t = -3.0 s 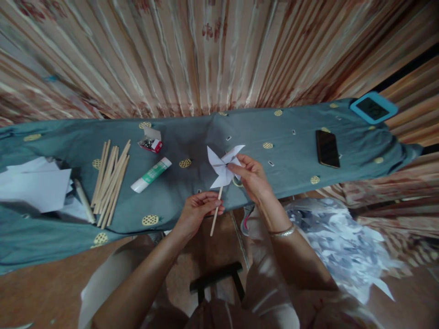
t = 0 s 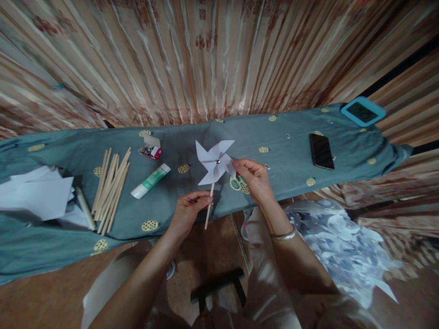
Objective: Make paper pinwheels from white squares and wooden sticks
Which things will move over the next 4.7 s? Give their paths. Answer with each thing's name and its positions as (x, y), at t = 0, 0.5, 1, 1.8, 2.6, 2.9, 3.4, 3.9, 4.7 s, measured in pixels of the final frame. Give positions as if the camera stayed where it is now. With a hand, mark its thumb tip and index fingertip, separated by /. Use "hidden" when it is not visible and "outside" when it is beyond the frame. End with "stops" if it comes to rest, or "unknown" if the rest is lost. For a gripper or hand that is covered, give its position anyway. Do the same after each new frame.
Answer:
white paper pinwheel on a wooden stick: (217, 164) (216, 164) (214, 163) (213, 163) (213, 162) (215, 163) (215, 163) (212, 162) (207, 162)
right hand: (232, 163)/(232, 171) (230, 165)/(232, 175) (226, 168)/(228, 177) (218, 174)/(219, 183) (234, 167)/(234, 184) (246, 158)/(245, 163) (232, 165)/(234, 171) (226, 169)/(230, 177) (211, 179)/(220, 186)

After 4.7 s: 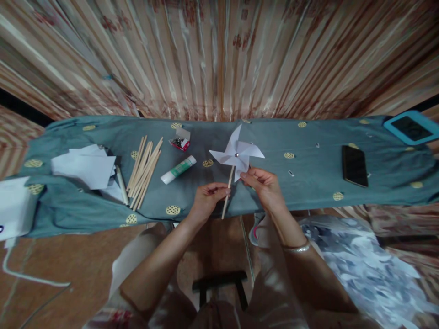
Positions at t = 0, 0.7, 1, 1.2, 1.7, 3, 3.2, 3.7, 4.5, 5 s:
white paper pinwheel on a wooden stick: (236, 157) (235, 158) (235, 158) (235, 158) (233, 156) (240, 164) (243, 165) (248, 170) (236, 171) (231, 170)
left hand: (233, 191)/(230, 188) (232, 191)/(230, 188) (232, 191)/(229, 189) (231, 191)/(228, 188) (228, 189)/(227, 187) (236, 197)/(229, 194) (237, 198)/(230, 195) (239, 202)/(233, 198) (231, 204)/(226, 200) (227, 204)/(222, 200)
right hand: (239, 174)/(245, 182) (232, 175)/(239, 183) (230, 175)/(237, 183) (229, 175)/(236, 183) (229, 178)/(233, 182) (262, 159)/(256, 161) (269, 159)/(259, 163) (267, 166)/(260, 171) (248, 171)/(249, 176) (241, 174)/(243, 179)

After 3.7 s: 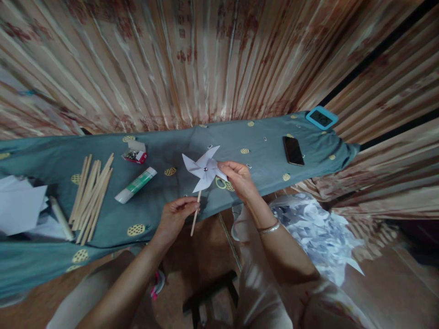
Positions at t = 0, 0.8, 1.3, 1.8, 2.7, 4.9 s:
white paper pinwheel on a wooden stick: (205, 172) (195, 174) (190, 174) (187, 174) (184, 172) (237, 133)
left hand: (203, 203)/(199, 201) (195, 207)/(192, 205) (190, 208)/(188, 206) (189, 207)/(187, 205) (186, 206)/(185, 203) (183, 202)/(184, 205)
right hand: (218, 165)/(217, 170) (203, 172)/(207, 177) (197, 176)/(202, 181) (191, 180)/(199, 186) (180, 183)/(192, 191) (241, 140)/(247, 138)

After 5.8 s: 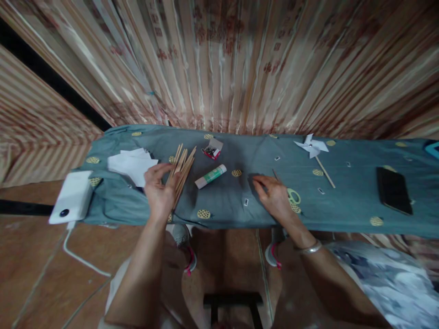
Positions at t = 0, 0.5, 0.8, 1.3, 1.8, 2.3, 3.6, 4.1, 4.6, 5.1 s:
white paper square: (139, 168) (140, 168) (138, 166) (243, 187) (263, 187) (264, 189) (264, 188) (264, 193) (257, 196) (253, 194)
left hand: (180, 173)/(176, 169) (150, 185)/(145, 179) (143, 180)/(143, 182) (233, 202)/(235, 201) (254, 212)/(256, 212) (241, 201)/(248, 197) (241, 193)/(246, 190) (252, 201)/(251, 199) (245, 201)/(246, 195) (249, 220)/(259, 206)
right hand: (255, 182)/(250, 180) (256, 181)/(250, 179) (256, 181)/(250, 179) (272, 189)/(263, 183) (265, 203)/(252, 200) (261, 209)/(246, 203) (261, 208)/(253, 203) (270, 202)/(265, 203) (258, 193)/(256, 195) (255, 190)/(253, 191)

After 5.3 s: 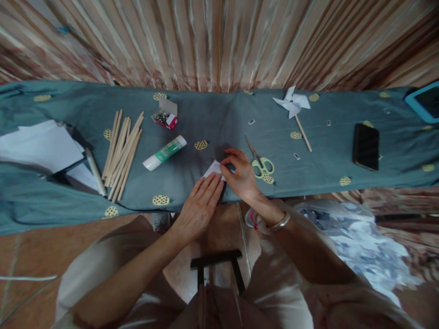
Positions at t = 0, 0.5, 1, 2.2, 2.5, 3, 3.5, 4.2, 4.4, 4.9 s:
white paper square: (214, 172) (214, 172) (218, 172) (218, 175) (215, 179) (221, 173) (228, 176) (234, 177) (232, 179) (226, 186)
left hand: (215, 201)/(226, 183) (215, 201)/(225, 183) (214, 201)/(224, 183) (197, 200)/(200, 194) (201, 194)/(203, 182) (206, 182)/(210, 169) (213, 182)/(223, 168) (230, 197)/(232, 194) (224, 192)/(227, 193) (215, 200)/(219, 196)
right hand: (223, 166)/(221, 167) (224, 165)/(221, 166) (223, 172)/(221, 164) (231, 178)/(231, 171) (233, 179)/(231, 179) (235, 178)/(234, 179) (232, 178)/(231, 177) (241, 167)/(241, 166) (244, 174)/(237, 158) (238, 192)/(229, 193)

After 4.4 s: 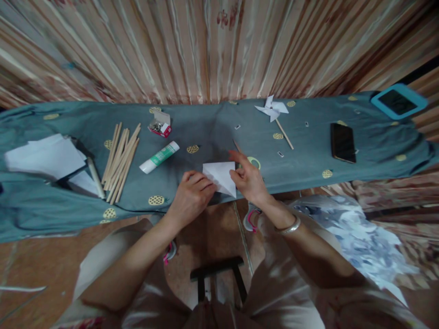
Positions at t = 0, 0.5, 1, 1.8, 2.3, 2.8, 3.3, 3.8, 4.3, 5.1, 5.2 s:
white paper square: (222, 177) (216, 183) (215, 185) (218, 182) (216, 182) (217, 182) (217, 181) (219, 182) (219, 182) (216, 185) (216, 185)
left hand: (215, 188)/(217, 190) (207, 197)/(211, 194) (205, 192)/(205, 195) (211, 197)/(219, 185) (215, 207)/(222, 188) (216, 207)/(222, 187) (215, 206)/(222, 187) (212, 205)/(222, 187) (210, 205)/(219, 188) (190, 211)/(197, 190) (190, 211)/(195, 189)
right hand: (233, 172)/(226, 158) (228, 189)/(220, 191) (224, 184)/(224, 190) (223, 182)/(226, 186) (223, 182)/(227, 185) (223, 180)/(227, 184) (223, 181)/(227, 184) (223, 189)/(229, 185) (226, 188)/(234, 184) (237, 190)/(239, 186) (239, 189)/(240, 186)

